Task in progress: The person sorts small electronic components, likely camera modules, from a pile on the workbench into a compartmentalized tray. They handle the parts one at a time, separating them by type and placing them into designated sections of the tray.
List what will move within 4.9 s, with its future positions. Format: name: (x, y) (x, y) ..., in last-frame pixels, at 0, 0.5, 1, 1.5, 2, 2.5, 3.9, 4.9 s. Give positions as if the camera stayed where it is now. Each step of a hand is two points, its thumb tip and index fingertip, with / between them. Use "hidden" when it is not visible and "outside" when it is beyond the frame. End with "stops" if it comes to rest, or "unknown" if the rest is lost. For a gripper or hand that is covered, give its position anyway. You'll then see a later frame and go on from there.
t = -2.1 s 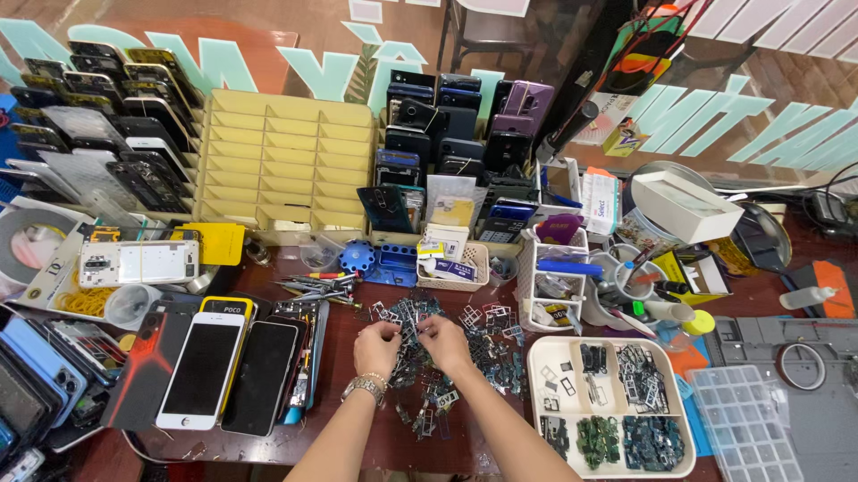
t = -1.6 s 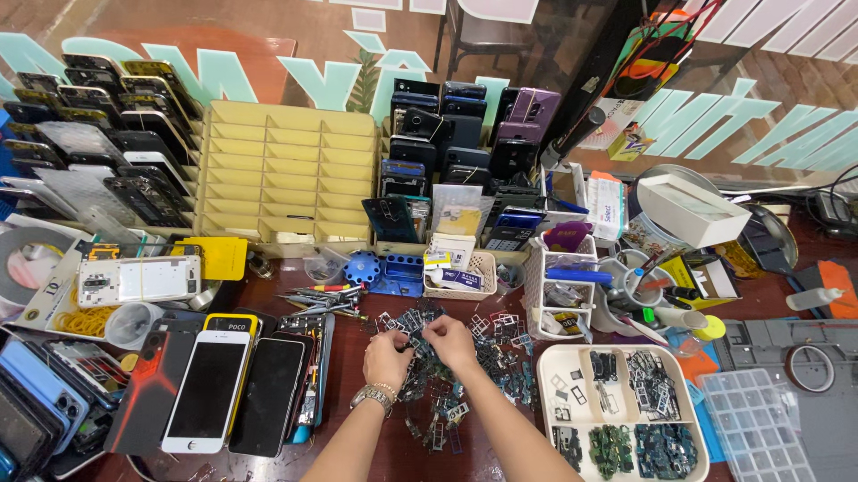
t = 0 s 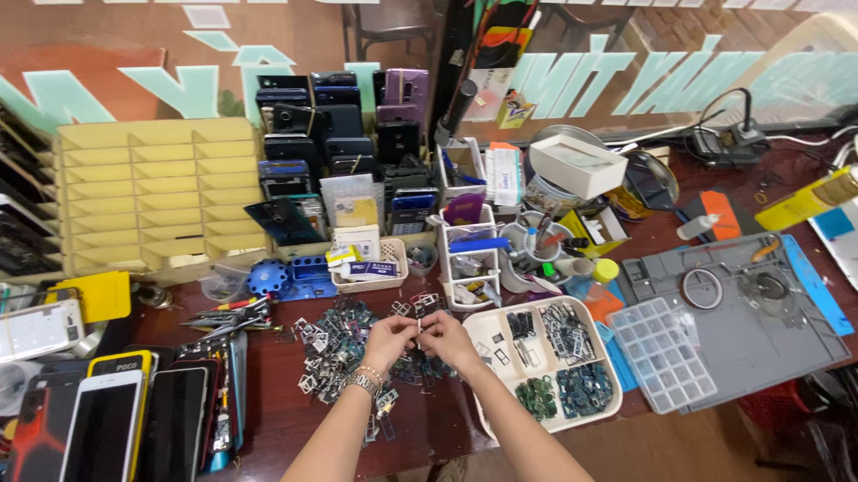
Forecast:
silver SIM card tray: (418, 327) (510, 341) (536, 342) hidden hidden hidden hidden hidden
blue SIM card tray: hidden hidden hidden hidden hidden hidden (416, 326) (582, 372)
left hand: (417, 328)/(419, 327) (505, 336)/(506, 338) (511, 347)/(516, 345) (502, 340)/(505, 340) (416, 339)/(421, 337) (361, 325)/(360, 320) (410, 321)/(410, 314) (553, 372)/(549, 367)
right hand: (419, 336)/(422, 326) (514, 351)/(516, 346) (547, 346)/(545, 337) (521, 341)/(522, 337) (441, 342)/(441, 337) (386, 328)/(390, 317) (424, 327)/(423, 325) (587, 374)/(588, 369)

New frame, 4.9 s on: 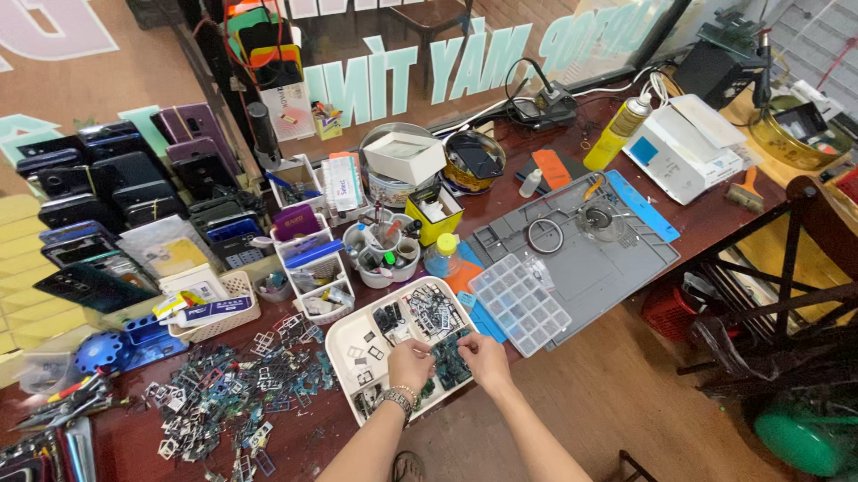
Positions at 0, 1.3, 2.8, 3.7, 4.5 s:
dark SIM card tray: hidden hidden (269, 402) (351, 356) (420, 310)
left hand: (431, 358)/(428, 354) (302, 364)/(306, 360) (253, 408)/(252, 404) (345, 355)/(345, 352) (410, 321)/(409, 315)
right hand: (461, 349)/(463, 343) (328, 371)/(327, 363) (281, 396)/(281, 393) (352, 362)/(352, 354) (425, 312)/(425, 303)

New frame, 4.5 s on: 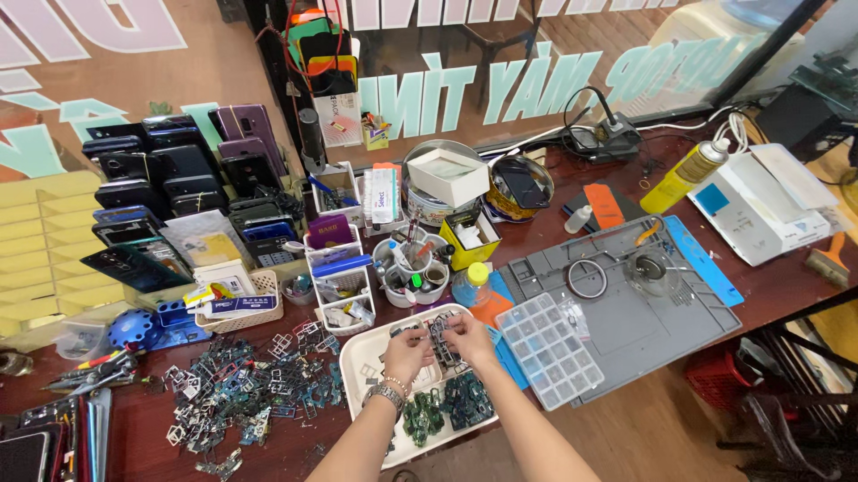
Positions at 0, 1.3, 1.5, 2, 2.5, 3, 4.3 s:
light-framed SIM card tray: hidden hidden hidden hidden hidden (316, 397) (377, 358)
left hand: (427, 341)/(427, 334) (250, 404)/(254, 400) (242, 418)/(245, 412) (255, 427)/(256, 416) (290, 416)/(291, 397) (288, 397)/(286, 393) (384, 366)/(380, 362)
right hand: (444, 334)/(446, 325) (285, 423)/(282, 409) (266, 447)/(267, 413) (282, 394)/(286, 393) (330, 382)/(331, 383) (320, 386)/(316, 387) (381, 358)/(381, 353)

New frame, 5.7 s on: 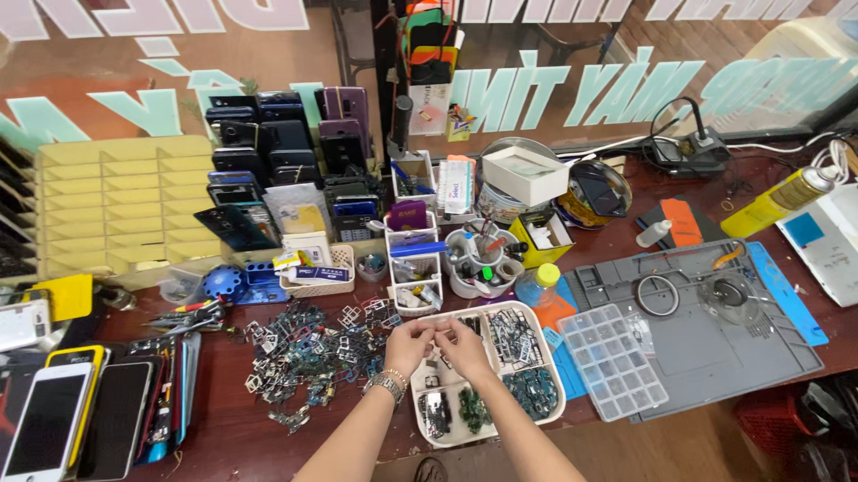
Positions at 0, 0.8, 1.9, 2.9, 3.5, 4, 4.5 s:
blue-gray SIM card tray: hidden hidden (350, 362) (378, 350) (456, 353) (504, 331) (474, 319)
left hand: (431, 331)/(433, 330) (328, 350)/(330, 351) (342, 364)/(350, 361) (369, 355)/(371, 354) (452, 348)/(453, 353) (497, 341)/(499, 332) (469, 319)/(473, 320)
right hand: (436, 335)/(436, 329) (371, 376)/(369, 368) (353, 354)/(357, 348) (381, 355)/(377, 337) (461, 350)/(459, 341) (511, 334)/(516, 319) (479, 322)/(483, 313)

